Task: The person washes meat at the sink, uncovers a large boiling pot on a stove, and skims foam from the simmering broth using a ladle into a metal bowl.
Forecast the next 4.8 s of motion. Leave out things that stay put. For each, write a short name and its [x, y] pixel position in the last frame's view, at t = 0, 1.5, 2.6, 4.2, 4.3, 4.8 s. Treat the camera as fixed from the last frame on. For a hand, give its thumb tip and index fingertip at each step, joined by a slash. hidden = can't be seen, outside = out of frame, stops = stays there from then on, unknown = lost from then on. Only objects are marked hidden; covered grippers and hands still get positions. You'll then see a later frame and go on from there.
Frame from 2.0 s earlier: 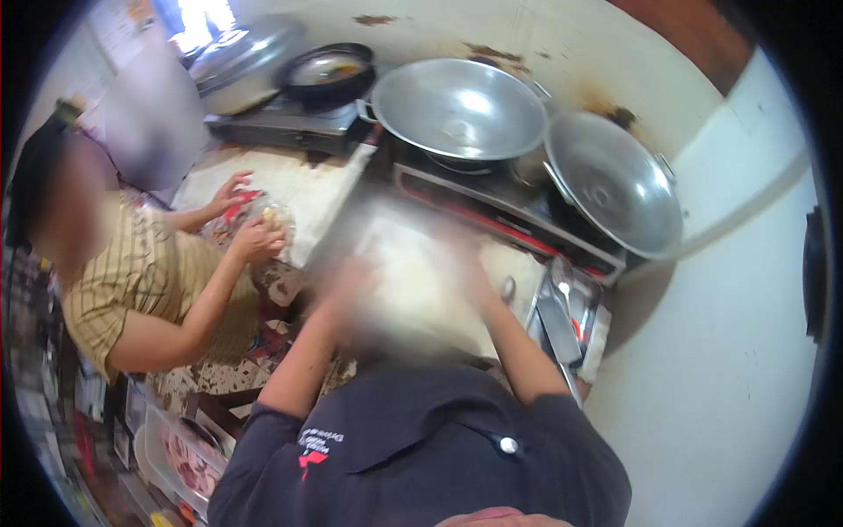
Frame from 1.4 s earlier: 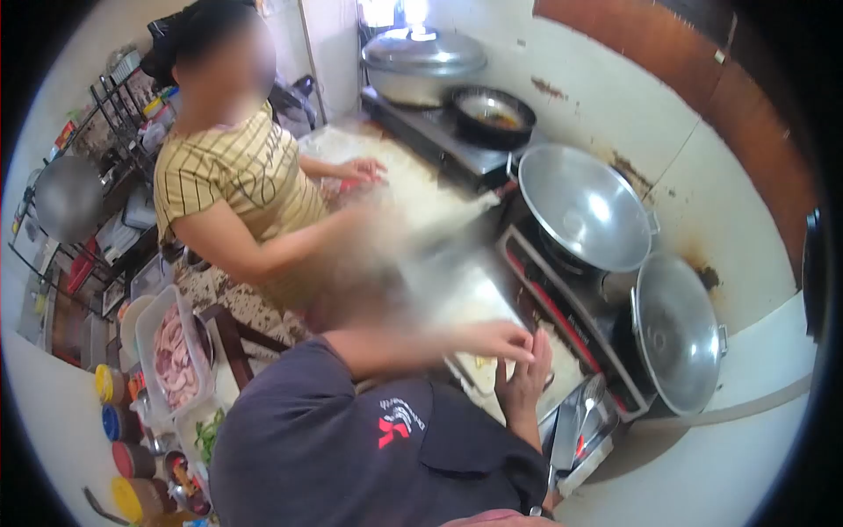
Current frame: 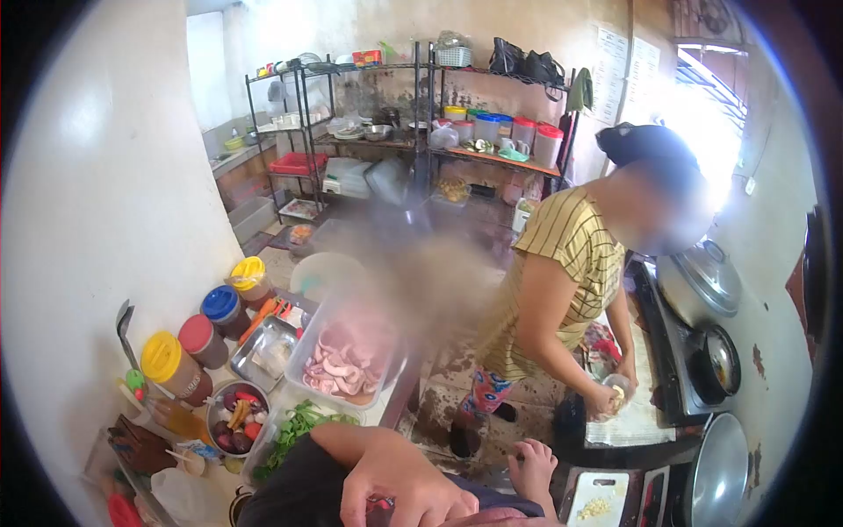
left hand: outside [461, 211]/[484, 235] [470, 165]/[470, 167] [360, 201]/[360, 199] [362, 195]/[364, 195] [328, 168]/[331, 171]
right hand: [512, 461]/[519, 447] [546, 258]/[535, 257] [514, 171]/[510, 168] [388, 172]/[387, 175] [378, 172]/[378, 175] [334, 120]/[332, 117]

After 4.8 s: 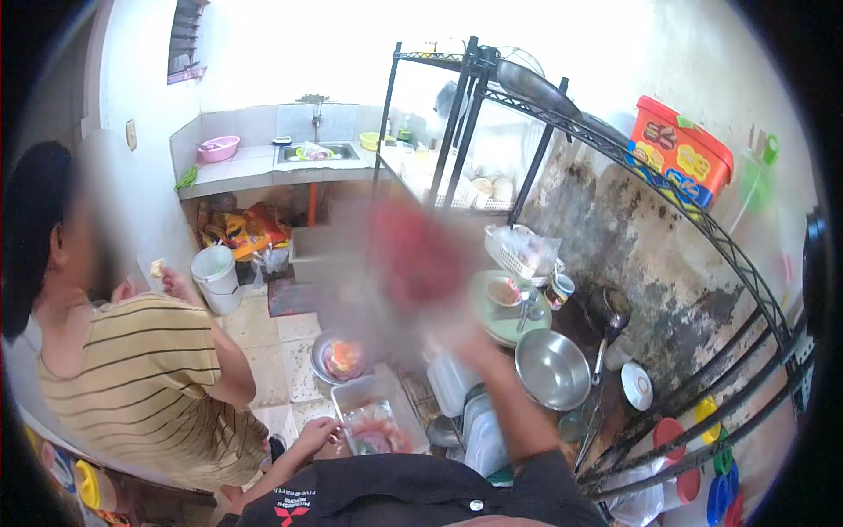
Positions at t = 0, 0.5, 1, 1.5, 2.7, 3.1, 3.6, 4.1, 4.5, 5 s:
stainless steel bowl: [536, 88] [511, 75] [518, 50] [457, 204] hidden hidden hidden hidden hidden hidden
left hand: [338, 423]/[342, 429] [327, 362]/[329, 362] [342, 289]/[347, 292] [404, 356]/[400, 361] unknown
right hand: [433, 326]/[441, 301] [530, 90]/[549, 74] [560, 35]/[558, 42] [469, 240]/[480, 245] unknown

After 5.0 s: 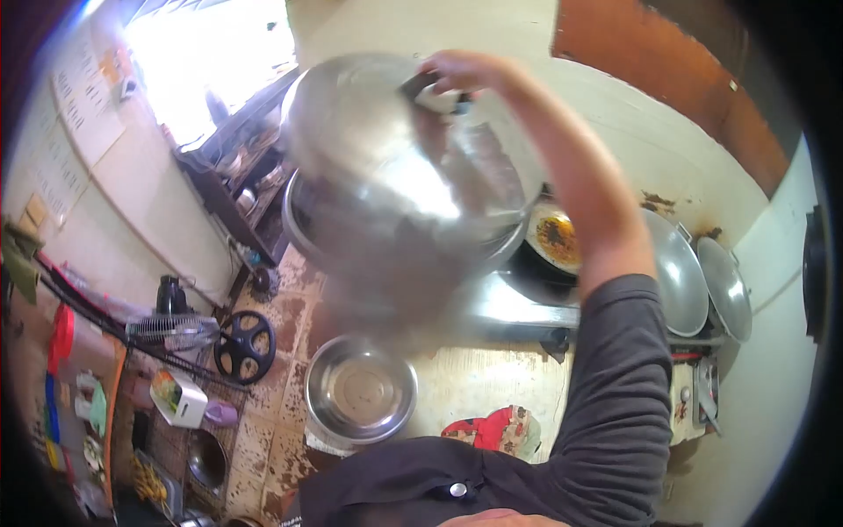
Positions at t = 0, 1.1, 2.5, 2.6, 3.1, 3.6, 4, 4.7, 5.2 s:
large metal pot lid: [402, 148] [496, 210] hidden hidden hidden [525, 198] stops
left hand: [298, 484]/[302, 490] [313, 506]/[316, 511] unknown
right hand: [436, 97]/[420, 86] [520, 164]/[520, 156] unknown

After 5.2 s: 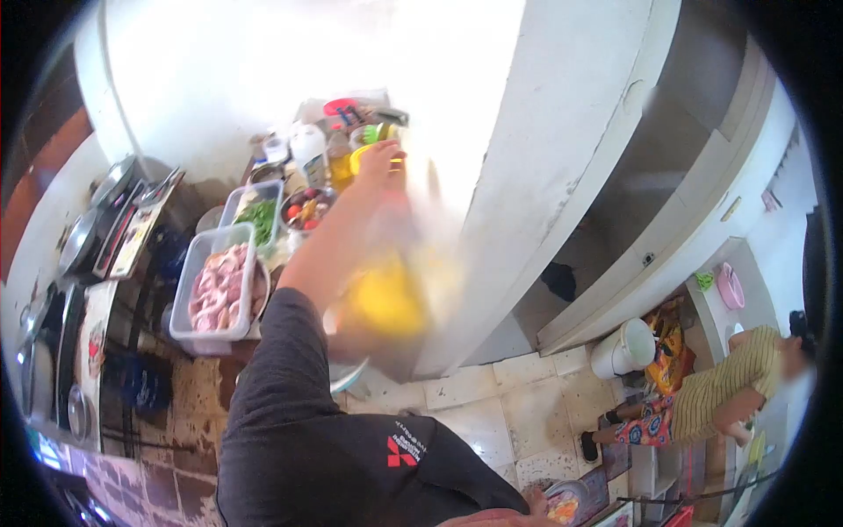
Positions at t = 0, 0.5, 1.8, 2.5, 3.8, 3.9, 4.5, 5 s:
long metal ladle with dark handle: [393, 121] hidden hidden hidden [699, 455] [691, 463] [753, 437] [777, 411]
left hand: [393, 148]/[396, 145] [402, 103]/[403, 107] [447, 183]/[444, 192] [504, 394]/[492, 403] [768, 412]/[762, 408] [762, 425]/[757, 419] [762, 408]/[759, 409] [766, 407]/[769, 409]
right hand: [524, 493]/[524, 493] [489, 518]/[486, 521] [483, 503]/[484, 506] [530, 515]/[529, 518] [697, 454]/[706, 459] [690, 459]/[695, 462] [737, 448]/[731, 447] [763, 413]/[764, 413]

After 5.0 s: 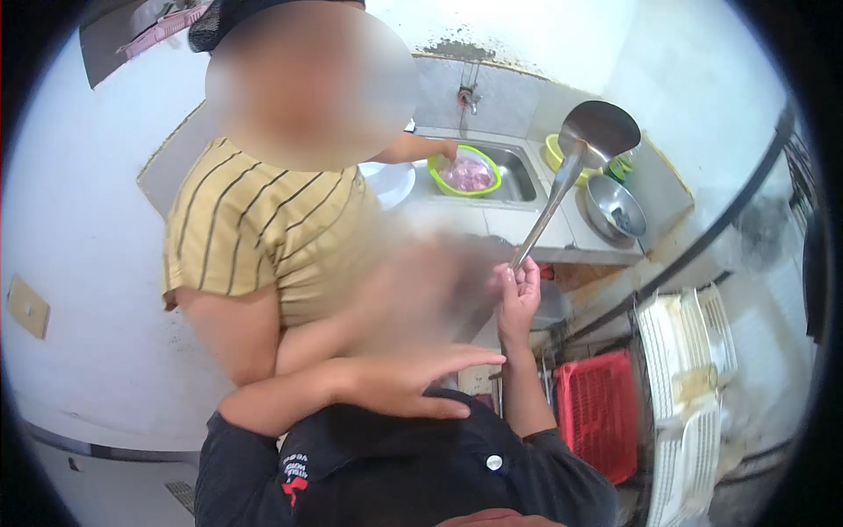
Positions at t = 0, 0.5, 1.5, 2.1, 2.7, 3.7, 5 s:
long metal ladle with dark handle: [553, 204] [516, 132] [485, 121] [477, 128] [481, 119] hidden [475, 128]
left hand: [464, 412]/[499, 358] [501, 236]/[486, 203] [479, 180]/[472, 182] [483, 164]/[481, 170] [482, 135]/[476, 145] [478, 138]/[471, 137] [467, 144]/[462, 141]
right hand: [509, 268]/[514, 255] [491, 189]/[492, 184] [470, 132]/[477, 115] [492, 125]/[474, 126] [482, 123]/[469, 122] [475, 117]/[476, 125] [477, 116]/[477, 117]

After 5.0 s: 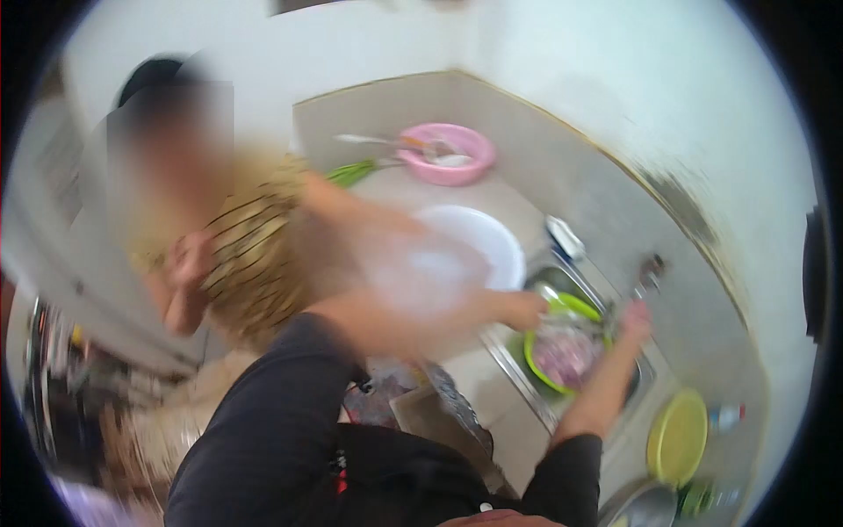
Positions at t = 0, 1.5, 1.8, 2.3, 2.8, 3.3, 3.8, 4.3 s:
long metal ladle with dark handle: [573, 316] [336, 425] [184, 416] [104, 402] [104, 426] [65, 464] hidden hidden
left hand: [536, 328]/[543, 317] [304, 421]/[318, 414] [171, 426]/[181, 426] [110, 432]/[117, 434] [109, 428]/[117, 436] [67, 456]/[70, 457] unknown
right hand: [633, 300]/[635, 300] [497, 351]/[499, 353] [301, 406]/[309, 410] [172, 393]/[179, 390] [169, 343]/[173, 335] [91, 408]/[90, 406] [56, 422]/[57, 425] unknown

